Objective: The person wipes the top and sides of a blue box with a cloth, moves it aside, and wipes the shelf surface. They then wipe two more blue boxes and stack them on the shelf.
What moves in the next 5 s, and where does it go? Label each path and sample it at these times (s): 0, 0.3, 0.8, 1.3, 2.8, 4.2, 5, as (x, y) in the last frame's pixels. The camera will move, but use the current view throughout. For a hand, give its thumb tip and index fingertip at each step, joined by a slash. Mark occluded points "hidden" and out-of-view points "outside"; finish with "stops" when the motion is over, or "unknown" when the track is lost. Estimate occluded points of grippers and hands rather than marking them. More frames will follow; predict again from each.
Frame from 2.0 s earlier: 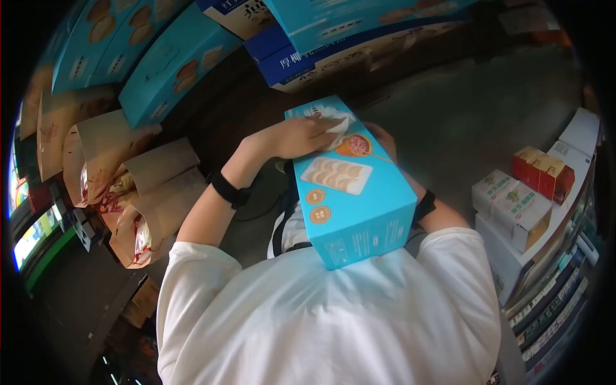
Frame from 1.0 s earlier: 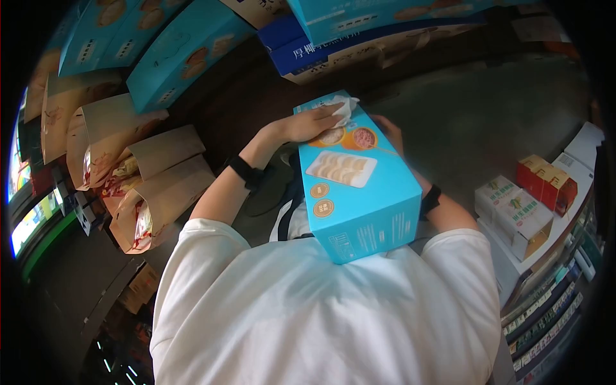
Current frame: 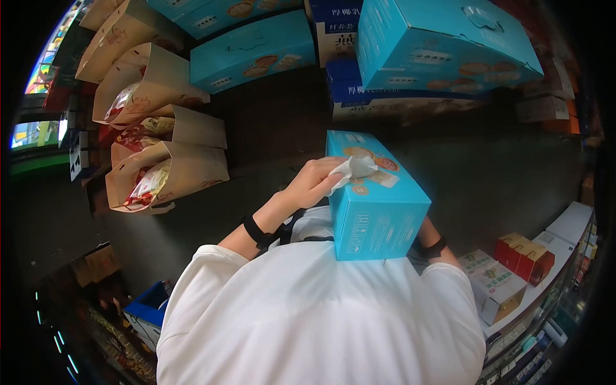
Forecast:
turquoise gift box: (375, 197) (375, 191) (371, 180) (385, 161) outside outside outside
white wiping cloth: (353, 171) (327, 154) (201, 180) (186, 216) (272, 224) (365, 160) (385, 175)
turquoise gift box: (252, 51) (252, 51) (252, 51) (252, 51) (252, 51) (254, 50) (261, 111)
left hand: (341, 176)/(347, 174) (318, 157)/(320, 166) (184, 183)/(199, 177) (176, 224)/(185, 220) (264, 232)/(265, 221) (256, 40)/(249, 47) (258, 107)/(248, 118)
right hand: (379, 165)/(373, 169) (380, 141)/(374, 150) (376, 137)/(371, 159) (369, 144)/(396, 166) unknown

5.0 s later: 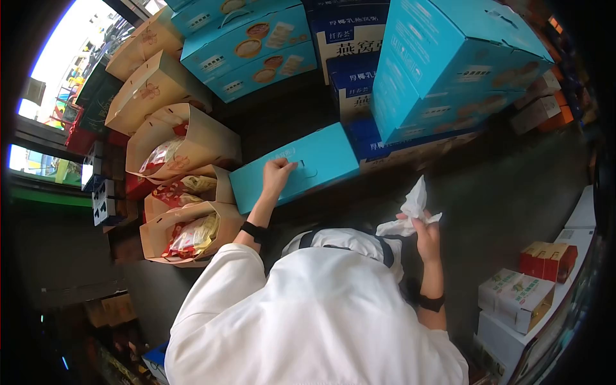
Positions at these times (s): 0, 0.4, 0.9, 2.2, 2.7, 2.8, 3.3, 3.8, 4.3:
white wiping cloth: (412, 211) (395, 199) (352, 188) (385, 160) (366, 177) (345, 181) (325, 196) (353, 192) (327, 194)
turquoise gift box: (295, 167) (301, 187) (304, 197) (306, 190) (311, 211) (311, 214) (305, 207) stops
left hand: (295, 164)/(287, 174) (304, 183)/(296, 193) (314, 196)/(306, 202) (311, 193)/(305, 196) (319, 213)/(312, 218) (322, 218)/(317, 220) (321, 213)/(314, 215) (320, 203)/(313, 205) (319, 202)/(313, 205)
right hand: (415, 215)/(407, 205) (401, 212)/(395, 201) (360, 201)/(360, 190) (372, 156)/(379, 152) (364, 194)/(365, 183) (352, 198)/(351, 184) (328, 197)/(325, 188) (350, 186)/(349, 181) (325, 187)/(319, 180)

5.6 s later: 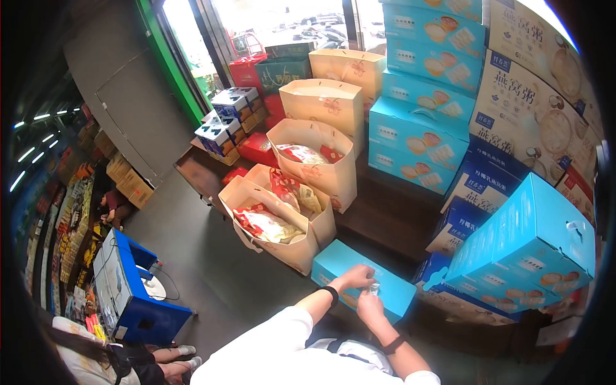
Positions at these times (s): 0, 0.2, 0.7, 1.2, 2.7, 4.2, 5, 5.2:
white wiping cloth: (372, 289) (373, 287) (397, 310) (380, 294) (373, 296) (365, 289) (363, 296) (354, 289)
left hand: (376, 280)/(368, 279) (375, 278)/(369, 276) (369, 290)/(360, 288) (369, 288)/(361, 286) (367, 287)/(361, 285) (370, 284)/(371, 275) (352, 292)/(358, 283) (363, 306)/(369, 293)
right hand: (360, 301)/(366, 293) (368, 302)/(368, 293) (398, 305)/(401, 296) (377, 281)/(380, 269) (374, 310)/(375, 297) (361, 302)/(361, 287) (385, 304)/(392, 290) (384, 306)/(391, 292)

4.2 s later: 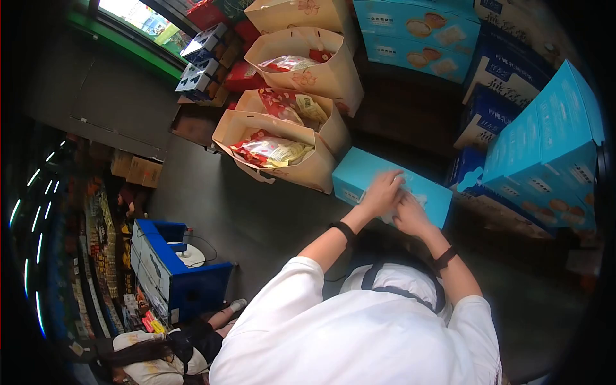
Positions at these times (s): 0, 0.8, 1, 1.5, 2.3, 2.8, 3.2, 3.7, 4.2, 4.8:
white wiping cloth: (397, 200) (396, 208) (384, 202) (384, 199) (365, 204) (354, 184) (356, 173) (373, 181) (385, 186) (392, 183)
left hand: (401, 193)/(401, 183) (383, 206)/(388, 194) (397, 220)/(402, 204) (395, 212)/(400, 199) (360, 199)/(364, 194) (364, 202)/(367, 185) (375, 177)/(374, 161) (388, 194)/(393, 182) (400, 199)/(400, 195) (409, 186)/(409, 181)
right hand: (395, 215)/(391, 198) (422, 215)/(427, 198) (420, 218)/(426, 200) (422, 215)/(427, 197) (420, 221)/(425, 202) (420, 221)/(425, 200) (422, 221)/(426, 200) (420, 223)/(425, 203) (421, 220)/(426, 200) (421, 222)/(431, 199)

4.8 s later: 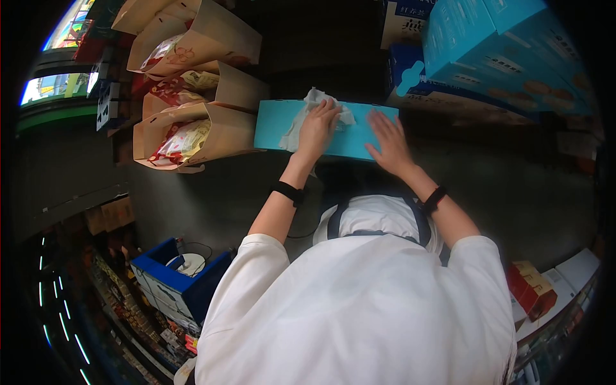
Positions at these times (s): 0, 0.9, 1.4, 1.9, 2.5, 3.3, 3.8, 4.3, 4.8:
white wiping cloth: (316, 116) (350, 125) (292, 133) (260, 122) (301, 134) (278, 143) (308, 126) (347, 140) (335, 129)
left hand: (336, 110)/(335, 105) (390, 144)/(393, 133) (319, 147)/(327, 135) (278, 116)/(272, 103) (330, 140)/(327, 123) (270, 119)/(270, 110) (338, 115)/(332, 100) (337, 125)/(348, 114) (325, 120)/(316, 101)
right hand: (369, 145)/(369, 115) (381, 113)/(376, 96) (356, 127)/(355, 108) (358, 131)/(354, 109) (359, 126)/(355, 107) (362, 128)/(357, 105) (368, 123)/(366, 100) (360, 138)/(358, 114) (347, 147)/(343, 138)

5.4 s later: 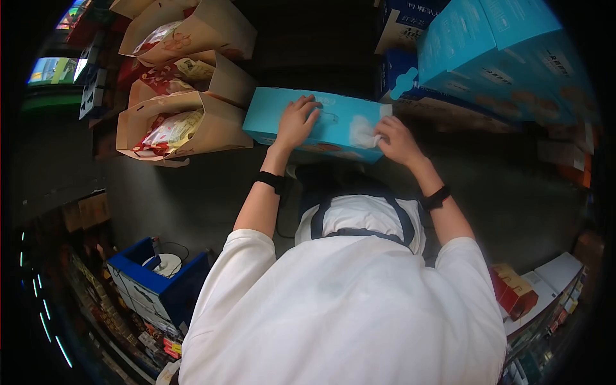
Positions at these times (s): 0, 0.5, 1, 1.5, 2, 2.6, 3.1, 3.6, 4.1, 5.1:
white wiping cloth: (367, 130) (332, 139) (296, 134) (223, 171) (278, 95) (421, 111) (378, 84) (406, 88) (369, 69) (308, 97)
turquoise gift box: (318, 122) (318, 122) (314, 116) (317, 118) (366, 124) (373, 138) (399, 137) (411, 147) (391, 117) (363, 107)
left hand: (316, 111)/(318, 104) (323, 129)/(322, 111) (278, 134)/(282, 128) (216, 170)/(220, 169) (275, 125)/(276, 107) (423, 183)/(443, 138) (391, 132)/(384, 84) (406, 140)/(405, 92) (381, 100)/(378, 71) (299, 114)/(313, 106)
right hand: (381, 138)/(380, 134) (331, 132)/(329, 128) (300, 112)/(313, 108) (306, 116)/(320, 122) (394, 146)/(407, 160) (422, 147)/(420, 164) (436, 143)/(442, 132) (433, 224)/(475, 141) (426, 138)/(425, 153) (408, 115)/(414, 132)

